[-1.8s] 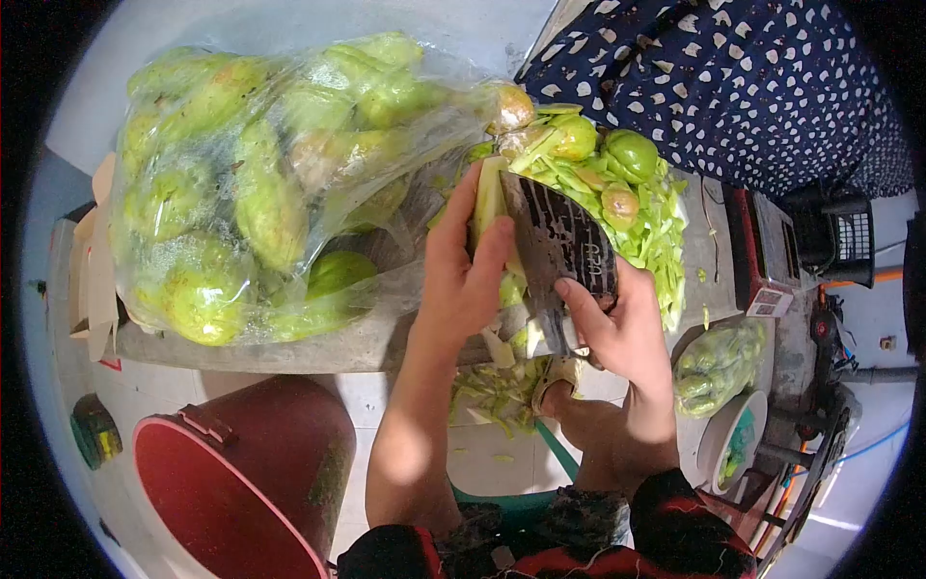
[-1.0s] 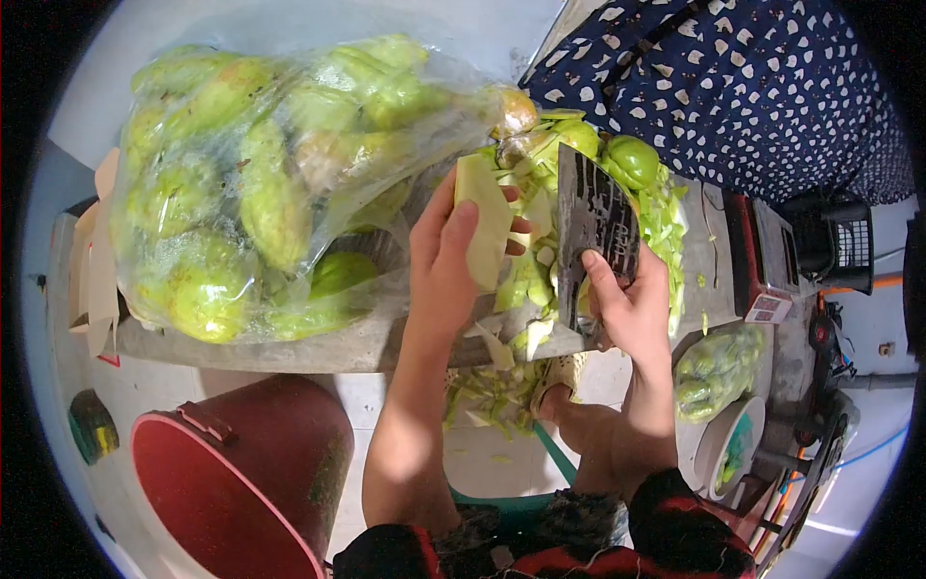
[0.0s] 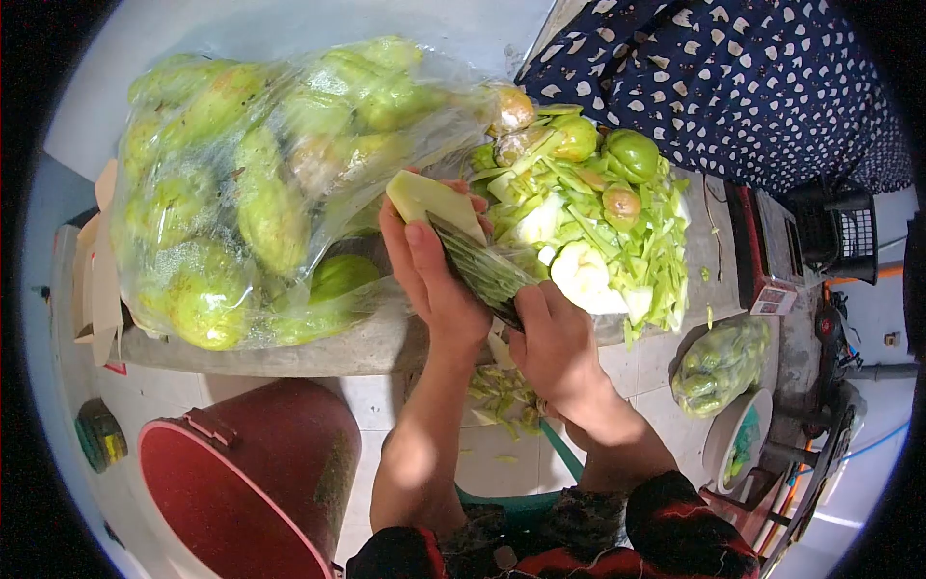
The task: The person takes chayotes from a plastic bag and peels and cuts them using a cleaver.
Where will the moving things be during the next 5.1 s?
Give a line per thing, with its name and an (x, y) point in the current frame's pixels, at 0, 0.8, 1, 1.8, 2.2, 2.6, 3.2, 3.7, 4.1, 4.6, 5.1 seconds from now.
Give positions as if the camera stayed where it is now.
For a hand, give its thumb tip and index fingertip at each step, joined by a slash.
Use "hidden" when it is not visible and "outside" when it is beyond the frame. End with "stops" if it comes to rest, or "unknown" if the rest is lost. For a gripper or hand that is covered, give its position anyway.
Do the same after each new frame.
dark-bladed cleaver: (477, 265) (646, 221) (626, 216) (560, 227) (679, 258) (753, 224) (741, 214) (725, 208) (728, 215) (725, 212) (718, 210)
peeled pale green chayote piece: (437, 217) (454, 225) (469, 225) (504, 242) (429, 230) (205, 502) hidden hidden hidden hidden hidden
large clear plastic bag of chayotes: (275, 200) (275, 200) (275, 200) (275, 200) (275, 200) (275, 200) (275, 200) (268, 192) (246, 194) (258, 187) (265, 189)
left hand: (410, 221)/(412, 174) (394, 198)/(447, 162) (428, 196)/(471, 167) (527, 257)/(510, 202) (449, 247)/(420, 193) (201, 495)/(195, 476) (325, 442)/(297, 407) (332, 200)/(334, 129) (296, 133)/(279, 79) (375, 96)/(404, 32) (374, 93)/(427, 65)
right hand: (523, 317)/(519, 307) (623, 256)/(635, 274) (616, 258)/(637, 277) (594, 280)/(608, 275) (675, 285)/(696, 292) (740, 251)/(748, 271) (728, 242)/(735, 252) (717, 239)/(730, 258) (719, 243)/(735, 267) stops

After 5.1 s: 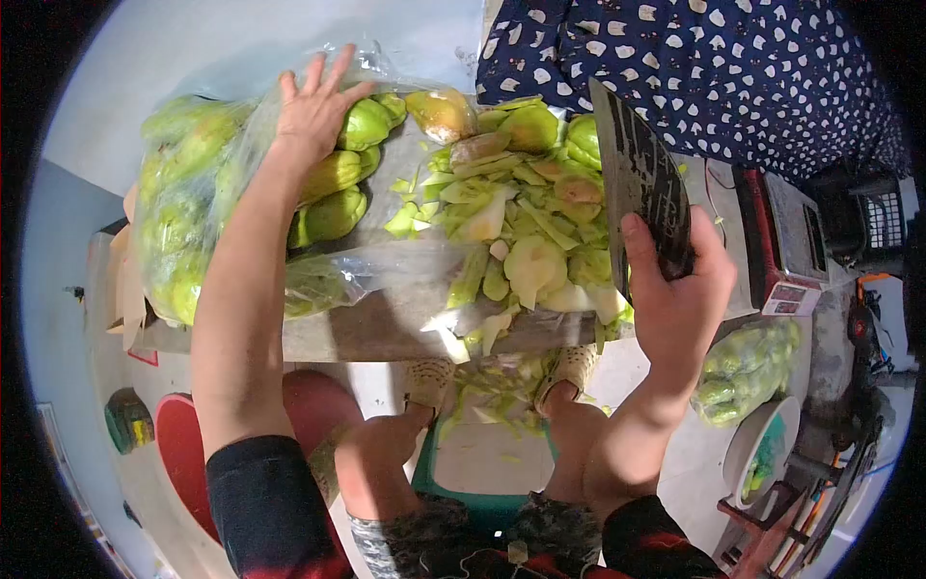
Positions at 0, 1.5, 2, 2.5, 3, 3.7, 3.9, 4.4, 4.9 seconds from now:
dark-bladed cleaver: (638, 181) (716, 175) (538, 211) (441, 289) (443, 278) (524, 194) (542, 189) (441, 307) (503, 228)
large whole green chayote: (360, 123) outside (481, 233) (434, 220) (420, 213) (423, 225) (413, 220) (387, 223) (393, 230)
left hand: (321, 118)/(367, 84) (578, 90)/(582, 42) (508, 278)/(476, 200) (450, 246)/(413, 187) (439, 250)/(391, 184) (438, 265)/(403, 183) (438, 263)/(406, 181) (398, 250)/(401, 189) (417, 281)/(406, 208)
right hand: (636, 221)/(666, 253) (685, 224)/(712, 213) (568, 299)/(586, 253) (482, 331)/(464, 289) (483, 325)/(461, 281) (564, 252)/(571, 241) (560, 245)/(570, 236) (461, 339)/(486, 304) (523, 274)/(535, 257)

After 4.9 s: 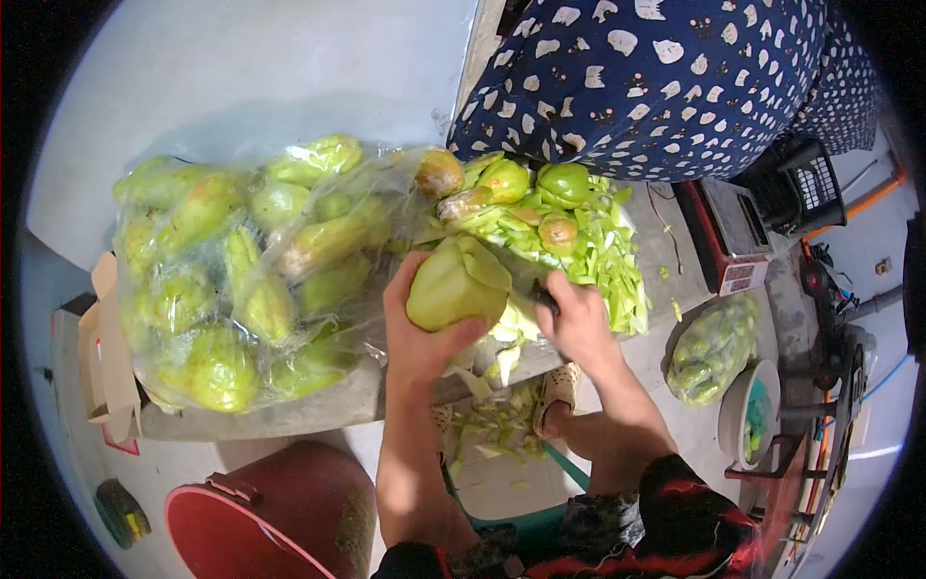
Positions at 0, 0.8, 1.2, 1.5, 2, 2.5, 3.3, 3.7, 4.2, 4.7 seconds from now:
dark-bladed cleaver: (518, 272) (529, 261) (510, 322) (555, 241) (484, 344) (476, 344) (498, 299) (493, 335) (502, 296) (511, 274)
large whole green chayote: (457, 285) (458, 279) (487, 272) (464, 274) (444, 279) (446, 282) (437, 286) (452, 278) (466, 299) (483, 308)
left hand: (488, 324)/(455, 266) (476, 288)/(453, 264) (485, 306)/(462, 254) (482, 304)/(454, 261) (409, 256)/(455, 250) (413, 259)/(445, 252) (409, 258)/(441, 254) (423, 263)/(445, 253) (433, 269)/(467, 262) (457, 275)/(478, 262)
right hand: (540, 307)/(550, 291) (547, 290)/(566, 292) (536, 340)/(545, 311) (568, 273)/(578, 272) (519, 341)/(522, 327) (507, 333)/(522, 348) (530, 324)/(529, 303) (518, 352)/(525, 324) (536, 329)/(536, 302) (547, 313)/(548, 292)

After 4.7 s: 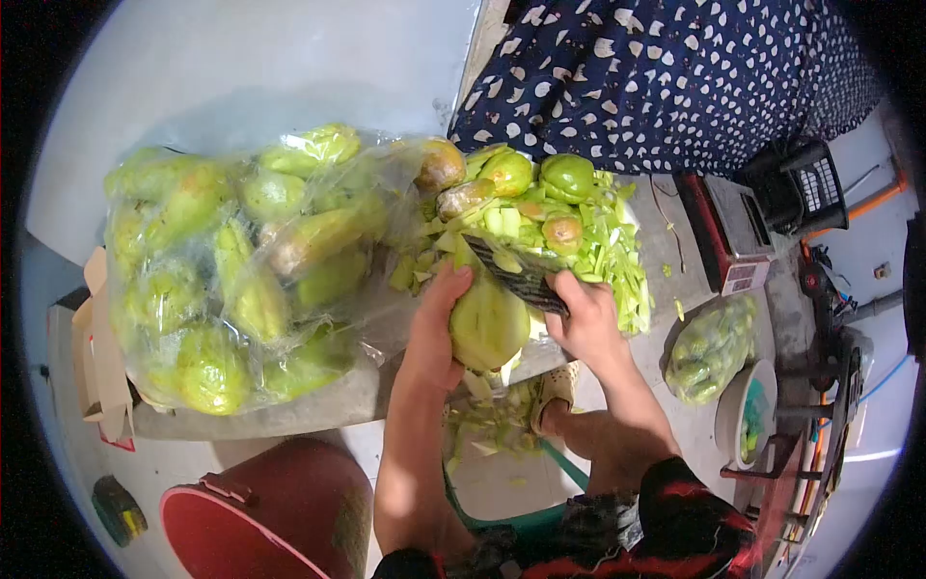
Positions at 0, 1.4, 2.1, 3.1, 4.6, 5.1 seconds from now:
dark-bladed cleaver: (515, 271) (484, 352) (502, 290) (520, 274) (495, 342) (505, 286)
large whole green chayote: (486, 307) (455, 280) (447, 290) (482, 302) (458, 280) (455, 298)
left hand: (460, 272)/(481, 258) (417, 254)/(450, 245) (410, 266)/(451, 251) (447, 281)/(490, 272) (409, 263)/(445, 247) (412, 276)/(460, 258)
right hand: (552, 312)/(554, 290) (521, 341)/(539, 347) (537, 329)/(542, 300) (553, 312)/(562, 291) (532, 345)/(541, 337) (530, 329)/(545, 300)

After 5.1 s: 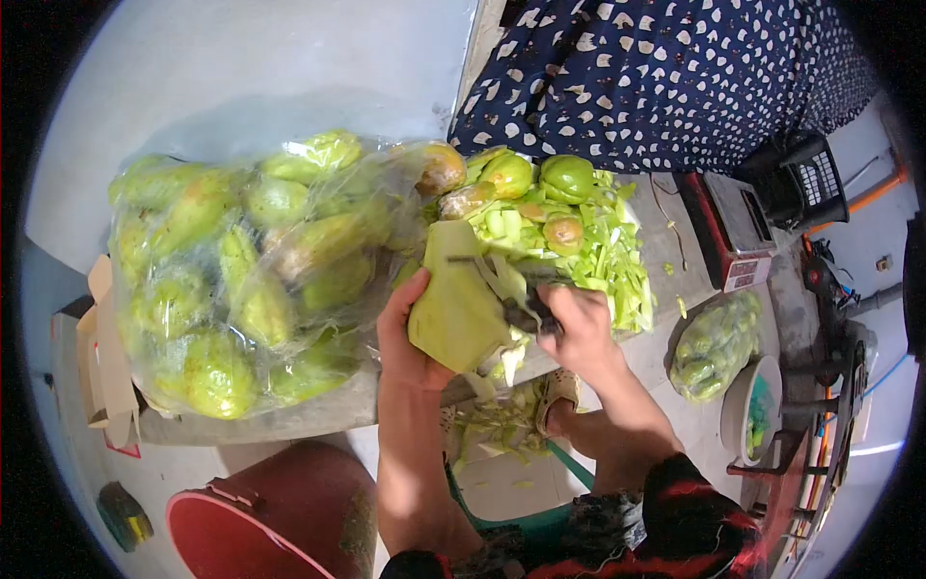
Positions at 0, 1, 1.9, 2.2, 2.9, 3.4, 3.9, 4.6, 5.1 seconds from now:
dark-bladed cleaver: (506, 287) (491, 347) (504, 312) (524, 264) (486, 353) (500, 339) (521, 261) (482, 347) (492, 333)
large whole green chayote: (457, 300) (459, 280) (461, 298) (470, 296) (442, 285) (441, 286) (470, 301) (432, 287) (437, 289)
left hand: (415, 279)/(461, 260) (412, 270)/(465, 249) (411, 281)/(461, 256) (413, 274)/(461, 252) (388, 265)/(448, 245) (391, 271)/(444, 242) (415, 280)/(474, 250) (375, 273)/(431, 239) (388, 277)/(444, 239)
right hand: (533, 329)/(546, 300) (531, 339)/(543, 337) (540, 343)/(548, 314) (550, 300)/(556, 292) (525, 343)/(534, 343) (533, 349)/(546, 322) (544, 303)/(555, 284) (523, 339)/(530, 337) (527, 349)/(532, 320)

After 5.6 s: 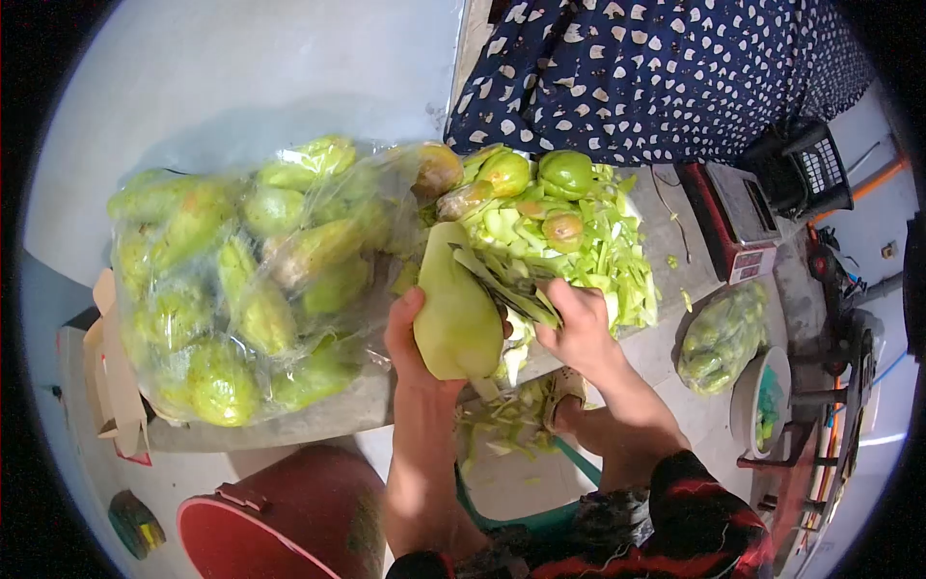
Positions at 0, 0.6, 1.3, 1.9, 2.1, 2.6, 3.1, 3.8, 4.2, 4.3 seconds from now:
dark-bladed cleaver: (506, 278) (506, 285) (478, 354) (489, 302) (495, 312) (482, 348) (494, 330) (503, 281) (530, 235) (540, 228)
large whole green chayote: (457, 304) (456, 303) (429, 291) (427, 296) (422, 292) (432, 289) (417, 296) (458, 304) (451, 297) (434, 291)
left hand: (398, 291)/(461, 257) (395, 291)/(463, 258) (381, 275)/(432, 252) (378, 283)/(419, 258) (374, 282)/(417, 253) (382, 285)/(430, 252) (375, 290)/(425, 246) (411, 294)/(469, 258) (400, 279)/(454, 248) (389, 277)/(431, 245)
right hand: (534, 314)/(546, 301) (536, 312)/(539, 296) (518, 339)/(529, 344) (525, 322)/(527, 318) (536, 330)/(535, 312) (531, 352)/(526, 335) (534, 346)/(531, 319) (538, 317)/(547, 302) (550, 280)/(559, 270) (557, 269)/(570, 270)

